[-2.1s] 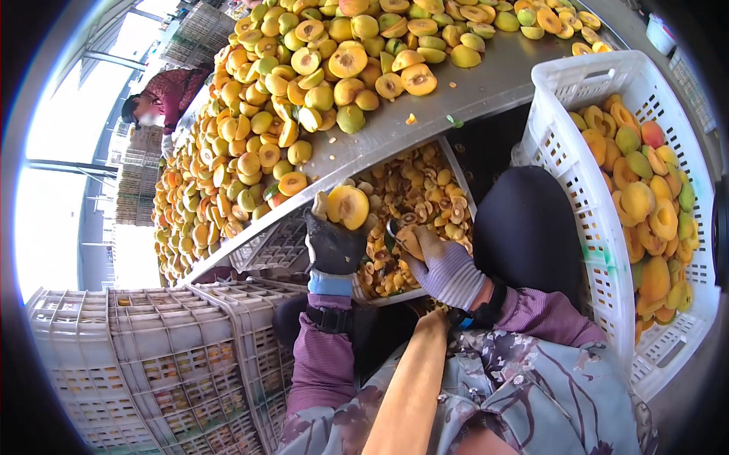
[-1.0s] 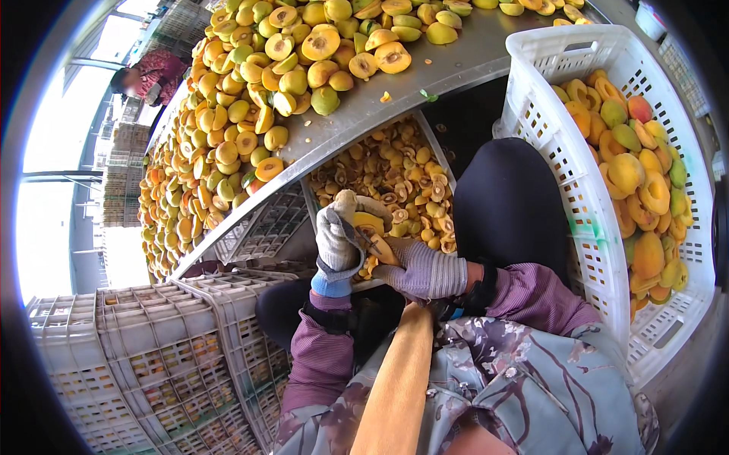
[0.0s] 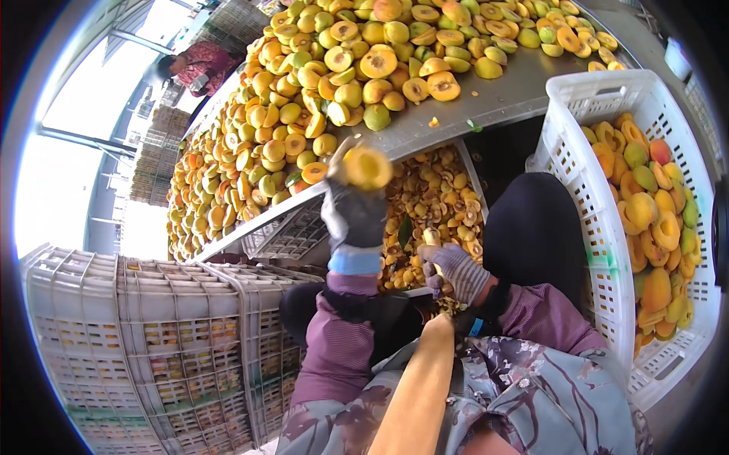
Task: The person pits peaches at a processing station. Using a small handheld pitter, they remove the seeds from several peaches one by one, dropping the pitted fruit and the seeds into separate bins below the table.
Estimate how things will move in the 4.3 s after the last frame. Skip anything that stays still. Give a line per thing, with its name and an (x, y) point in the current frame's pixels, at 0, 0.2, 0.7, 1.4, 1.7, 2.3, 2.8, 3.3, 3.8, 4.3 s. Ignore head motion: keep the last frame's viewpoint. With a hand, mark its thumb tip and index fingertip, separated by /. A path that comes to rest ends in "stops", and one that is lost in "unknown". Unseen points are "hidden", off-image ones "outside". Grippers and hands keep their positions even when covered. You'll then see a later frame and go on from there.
wooden-handled pitter: (432, 241) (434, 238) (439, 232) (425, 237) (420, 246) (426, 246) (427, 243) (435, 235) (444, 215) (446, 226)
yellow-green peach half: (367, 168) (583, 97) hidden hidden hidden hidden hidden hidden hidden hidden
orange-yellow peach half: (314, 173) (314, 173) (306, 165) (410, 218) (413, 225) (372, 216) (562, 102) hidden hidden hidden
red-blushed peach half: (298, 188) (298, 188) (298, 188) (298, 188) (298, 188) (298, 188) (298, 188) (304, 182) (394, 226) (412, 238)
left hand: (367, 170)/(361, 142) (501, 109)/(491, 63) (323, 169)/(307, 158) (379, 197)/(411, 198) (379, 203)/(412, 208) (338, 207)/(365, 195) (438, 97)/(443, 73) (307, 178)/(295, 170) (381, 236)/(384, 206) (427, 260)/(414, 221)
right hand: (421, 250)/(426, 260) (426, 245)/(431, 253) (426, 244)/(432, 257) (425, 253)/(437, 237) (420, 260)/(428, 244) (417, 256)/(421, 269) (423, 252)/(425, 260) (423, 248)/(430, 263) (424, 232)/(428, 238) (431, 249)/(434, 243)

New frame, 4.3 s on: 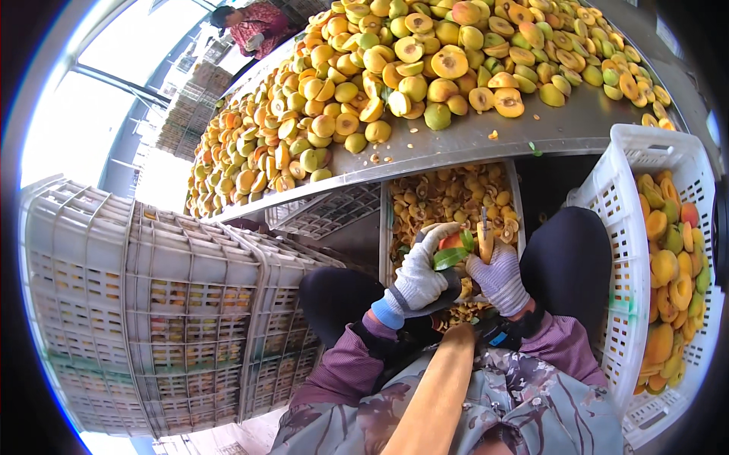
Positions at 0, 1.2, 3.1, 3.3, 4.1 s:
wooden-handled pitter: (485, 239) (443, 259) (465, 256) (467, 252) (475, 238)
red-blushed peach half: (453, 243) (421, 245) (431, 189) (678, 202) (677, 187)
yellow peach half: (378, 132) (378, 132) (378, 132) (378, 132) (407, 145)
left hand: (460, 268)/(457, 227) (405, 233)/(422, 220) (398, 178)/(436, 168) (596, 165)/(597, 123) (385, 168)/(393, 135)
right hand: (466, 258)/(470, 253) (443, 272)/(456, 254) (453, 261)/(453, 273) (463, 268)/(459, 267) (459, 253)/(468, 237)

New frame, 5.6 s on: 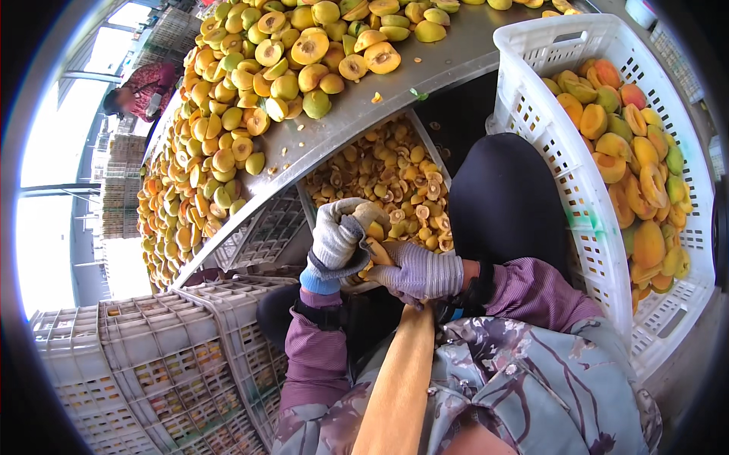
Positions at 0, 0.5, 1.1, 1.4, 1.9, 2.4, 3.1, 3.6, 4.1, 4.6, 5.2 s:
wooden-handled pitter: (378, 251) (375, 248) (384, 239) (390, 232) (401, 219) (389, 220) (383, 237) (385, 249) (376, 253) (368, 268) (378, 239)
yellow peach half: (372, 230) (370, 221) (364, 122) (593, 72) stops
golden peach half: (277, 109) (277, 109) (277, 109) (277, 109) (284, 110) (335, 193) (362, 223) (371, 221) (365, 231) (305, 209) hidden
left hand: (367, 207)/(381, 217) (327, 196)/(372, 203) (325, 116)/(353, 85) (414, 74)/(420, 56) (284, 121)/(270, 105) (318, 189)/(331, 169) (322, 203)/(365, 201) (346, 193)/(374, 204) (329, 197)/(363, 217) (269, 203)/(292, 188) (313, 133)/(345, 126)
right hand: (368, 271)/(375, 276) (365, 269)/(383, 288) (372, 249)/(380, 260) (391, 231)/(394, 248) (390, 231)/(398, 239) (384, 237)/(396, 213) (382, 254)/(395, 235) (376, 267)/(378, 250) (373, 280)/(394, 297) (367, 279)/(377, 288) (374, 255)/(387, 270)

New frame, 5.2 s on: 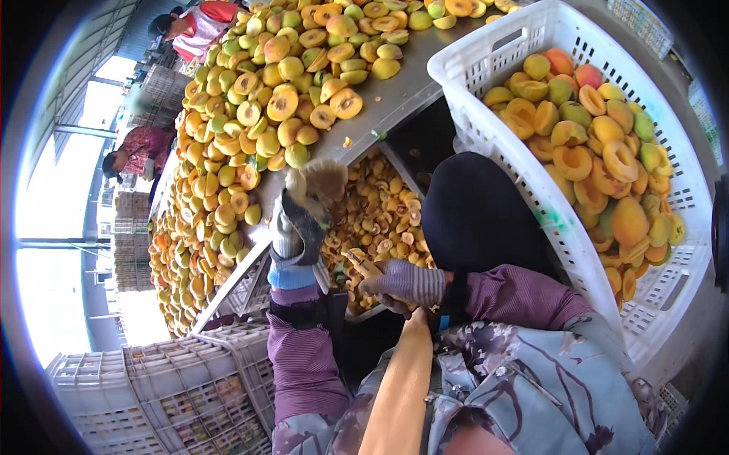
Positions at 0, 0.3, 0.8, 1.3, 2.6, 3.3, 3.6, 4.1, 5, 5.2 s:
wooden-handled pitter: (367, 268) (365, 271) (365, 273) (364, 271) hidden (706, 194) (709, 199) hidden hidden hidden
left hand: (295, 185)/(322, 174) (311, 241)/(355, 238) (337, 262)/(336, 249) (320, 258)/(322, 240) (631, 284)/(640, 263) (609, 312)/(609, 320) (612, 300)/(616, 300) (582, 157)/(604, 158) (580, 128)/(602, 128) (531, 78)/(543, 75)
right hand: (365, 283)/(379, 295) (368, 272)/(377, 296) (361, 286)/(375, 294) (351, 272)/(358, 288) unknown

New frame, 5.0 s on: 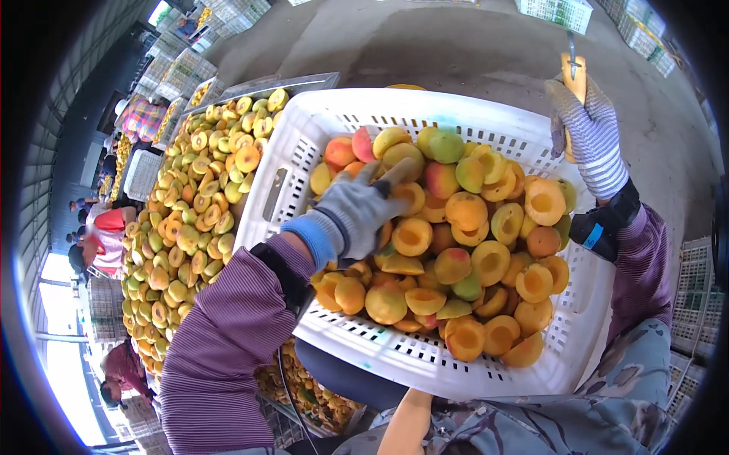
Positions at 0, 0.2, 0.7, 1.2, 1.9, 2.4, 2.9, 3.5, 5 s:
wooden-handled pitter: (574, 80) (581, 70) (594, 73) (579, 76) (569, 79) (264, 271) (229, 283) (213, 274) (197, 283)
left hand: (372, 220)/(397, 193) (309, 207)/(320, 188) (494, 204)/(510, 166) (467, 362)/(498, 342) (332, 254)/(343, 234) (200, 358)/(188, 344) (177, 307)/(162, 295) (194, 329)/(190, 320) (204, 400)/(191, 389)
right hand: (549, 84)/(551, 91) (551, 76)/(552, 84) (573, 71)/(570, 81) (553, 79)/(553, 92) (546, 85)/(555, 92) (270, 284)/(255, 265) (237, 303)/(239, 295) (219, 293)/(229, 287) (203, 305)/(209, 293)

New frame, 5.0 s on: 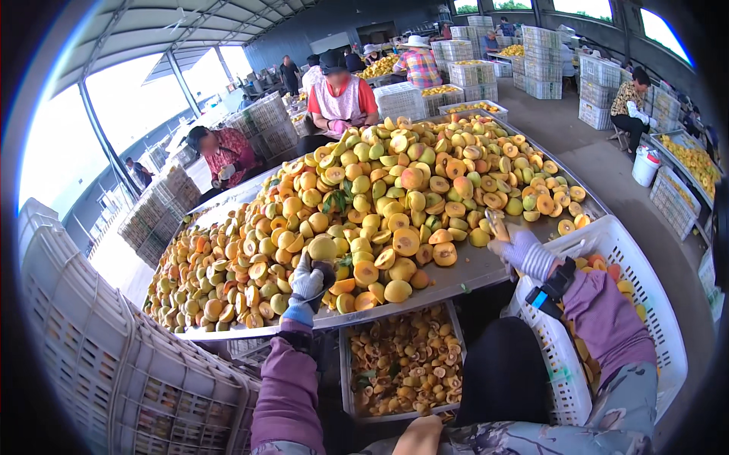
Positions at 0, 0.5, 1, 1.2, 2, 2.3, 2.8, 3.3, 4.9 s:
wooden-handled pitter: (498, 227) (413, 319) (428, 296) (422, 301) (383, 308) (415, 345) (415, 341) (416, 342) (413, 335)
pale yellow peach half: (322, 249) (375, 352) (377, 348) (382, 354) (366, 350) (379, 359) (397, 348) (397, 354) (379, 347)
left hand: (316, 271)/(313, 252) (378, 363)/(378, 350) (381, 360)/(376, 347) (387, 366)/(382, 351) (372, 365)/(368, 349) (380, 374)/(376, 349) (390, 368)/(398, 341) (393, 359)/(388, 342) (375, 347)/(376, 335)
right hand: (485, 241)/(489, 240) (402, 331)/(403, 334) (413, 306)/(413, 310) (411, 311)/(413, 308) (397, 316)/(399, 303) (401, 354)/(405, 361) (407, 343)/(406, 355) (403, 354)/(403, 356) (406, 347)/(411, 338)

